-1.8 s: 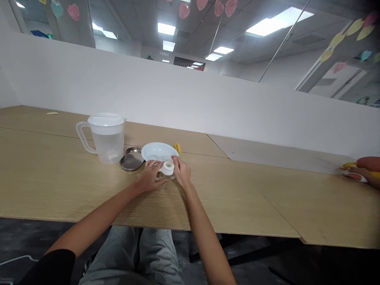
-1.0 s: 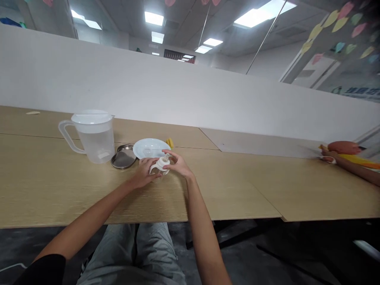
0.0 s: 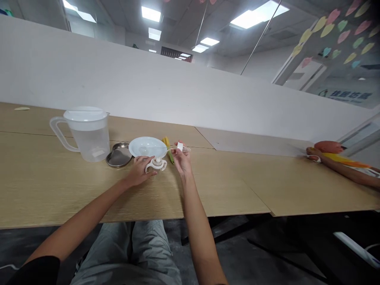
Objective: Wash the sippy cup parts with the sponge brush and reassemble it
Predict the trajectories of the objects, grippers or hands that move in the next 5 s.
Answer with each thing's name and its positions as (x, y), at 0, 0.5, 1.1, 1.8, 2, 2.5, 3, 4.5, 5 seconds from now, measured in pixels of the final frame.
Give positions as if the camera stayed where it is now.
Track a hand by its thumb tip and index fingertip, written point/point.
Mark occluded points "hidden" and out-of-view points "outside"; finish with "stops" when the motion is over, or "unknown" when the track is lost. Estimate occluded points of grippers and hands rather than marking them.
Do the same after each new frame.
white screw ring: (180, 146) (186, 147) (170, 143) (167, 149) (167, 150) (164, 150) (162, 150) (156, 149) (162, 145)
clear silicone nipple: (186, 149) (191, 151) (174, 145) (168, 150) (167, 151) (167, 152) (165, 152) (160, 149) (166, 146)
right hand: (176, 149)/(180, 143) (182, 146)/(184, 145) (164, 144)/(168, 140) (160, 151)/(165, 145) (160, 153)/(165, 146) (159, 153)/(162, 145) (157, 154)/(159, 146) (157, 150)/(158, 145) (162, 145)/(164, 141)

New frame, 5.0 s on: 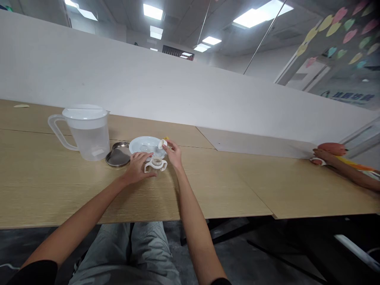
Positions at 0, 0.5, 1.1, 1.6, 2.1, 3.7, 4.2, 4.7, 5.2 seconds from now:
white screw ring: (162, 144) (165, 144) (150, 154) (148, 155) (140, 149) (147, 156) stops
clear plastic pitcher: (88, 133) (88, 133) (88, 133) (88, 133) (88, 133) (93, 126) (124, 128) (133, 133) (120, 120)
clear silicone nipple: (166, 146) (170, 145) (156, 154) (155, 154) hidden hidden hidden hidden hidden
left hand: (157, 173)/(154, 154) (147, 159)/(148, 150) (150, 162)/(151, 152) (151, 164)/(146, 153) (143, 153)/(139, 145) (79, 105)/(74, 111) (132, 113)/(134, 110) (132, 105)/(131, 111) (112, 99)/(109, 105)
right hand: (163, 144)/(165, 141) (164, 146)/(167, 141) (148, 161)/(155, 153) (152, 158)/(158, 152) (166, 144)/(167, 144) (175, 154)/(174, 152) stops

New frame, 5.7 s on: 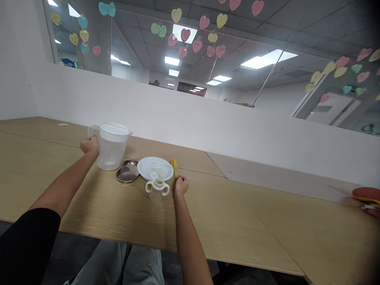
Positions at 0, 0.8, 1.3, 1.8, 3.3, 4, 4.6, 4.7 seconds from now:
yellow sponge brush with green handle: (174, 167) (175, 167) (178, 169) (190, 168) (192, 156) (169, 152) (175, 154) (176, 154)
thin straw with white weight: hidden hidden hidden hidden (154, 159) (160, 147) stops
left hand: (96, 139)/(92, 141) (95, 143)/(90, 146) (94, 140)/(92, 142) (99, 142)/(90, 133) (155, 157)/(158, 153) (162, 149)/(163, 146) (161, 147)/(161, 149) (161, 147)/(161, 148)
right hand: (180, 178)/(178, 176) (177, 180)/(175, 177) (175, 180)/(175, 178) (180, 179)/(188, 173) (181, 173)/(188, 165) (174, 169)/(171, 164) (177, 168)/(175, 171) (177, 168)/(175, 171)

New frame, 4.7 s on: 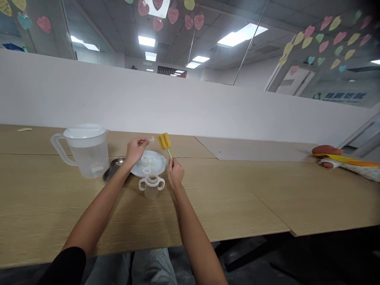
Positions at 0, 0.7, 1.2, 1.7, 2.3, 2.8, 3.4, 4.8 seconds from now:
yellow sponge brush with green handle: (166, 146) (160, 149) (161, 150) (160, 150) (160, 151) (155, 148) (159, 155) (159, 154)
thin straw with white weight: (150, 140) (147, 145) (119, 164) (123, 160) (116, 170) stops
clear dome cap: hidden hidden hidden hidden (145, 159) (140, 142) (152, 145) (121, 161)
left hand: (149, 141)/(149, 142) (146, 143)/(143, 151) (120, 160)/(120, 159) (127, 159)/(123, 158) (148, 164)/(146, 157) (136, 139)/(140, 138) (150, 142)/(151, 155) (117, 162)/(122, 158)

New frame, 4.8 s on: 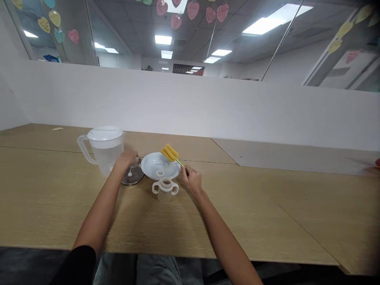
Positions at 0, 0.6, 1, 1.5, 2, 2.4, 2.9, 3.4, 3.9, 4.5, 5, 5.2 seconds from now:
yellow sponge brush with green handle: (173, 156) (171, 156) (173, 155) (173, 155) (174, 155) (187, 150) (189, 152) (196, 150) (178, 150) (179, 154) (203, 128) (187, 140)
clear silicone nipple: hidden hidden (165, 165) (162, 152) (160, 153) (138, 166) (136, 170) stops
left hand: (132, 162)/(137, 158) (136, 160)/(140, 151) (166, 167)/(169, 164) (162, 153)/(164, 150) (158, 154)/(160, 152) (134, 164)/(137, 164) (133, 171)/(135, 169) (137, 168)/(136, 163) (142, 157)/(136, 149) (144, 157)/(138, 149) (149, 161)/(147, 154) (157, 169)/(156, 165)
right hand: (183, 166)/(183, 173) (182, 167)/(182, 172) (183, 165)/(183, 171) (182, 166)/(184, 170) (182, 167)/(183, 170) (192, 163)/(190, 168) (193, 164)/(190, 170) (196, 164)/(195, 162) (186, 160)/(186, 160) (189, 161)/(190, 161) (192, 142)/(190, 145) (182, 153)/(181, 155)

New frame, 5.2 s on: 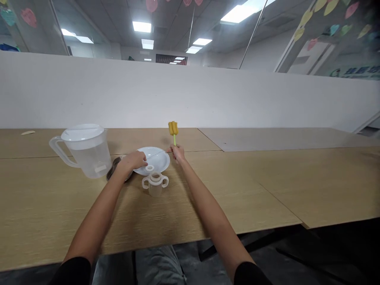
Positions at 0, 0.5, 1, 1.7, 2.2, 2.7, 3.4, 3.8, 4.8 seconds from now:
white screw ring: (150, 169) (151, 164) (146, 137) (143, 140) (123, 165) (125, 169) stops
yellow sponge brush with green handle: (173, 132) (170, 139) (158, 145) (167, 144) (168, 145) (166, 147) stops
left hand: (146, 165)/(146, 161) (152, 169)/(154, 162) (146, 130)/(148, 133) (147, 144)/(144, 124) (126, 166)/(122, 155) (128, 171)/(124, 158) (128, 173)/(123, 158) (127, 172)/(123, 159) (160, 189)/(154, 175)
right hand: (170, 146)/(169, 148) (172, 149)/(171, 151) (165, 157)/(165, 164) (173, 155)/(173, 164) (174, 157)/(174, 165) (172, 158)/(173, 165) stops

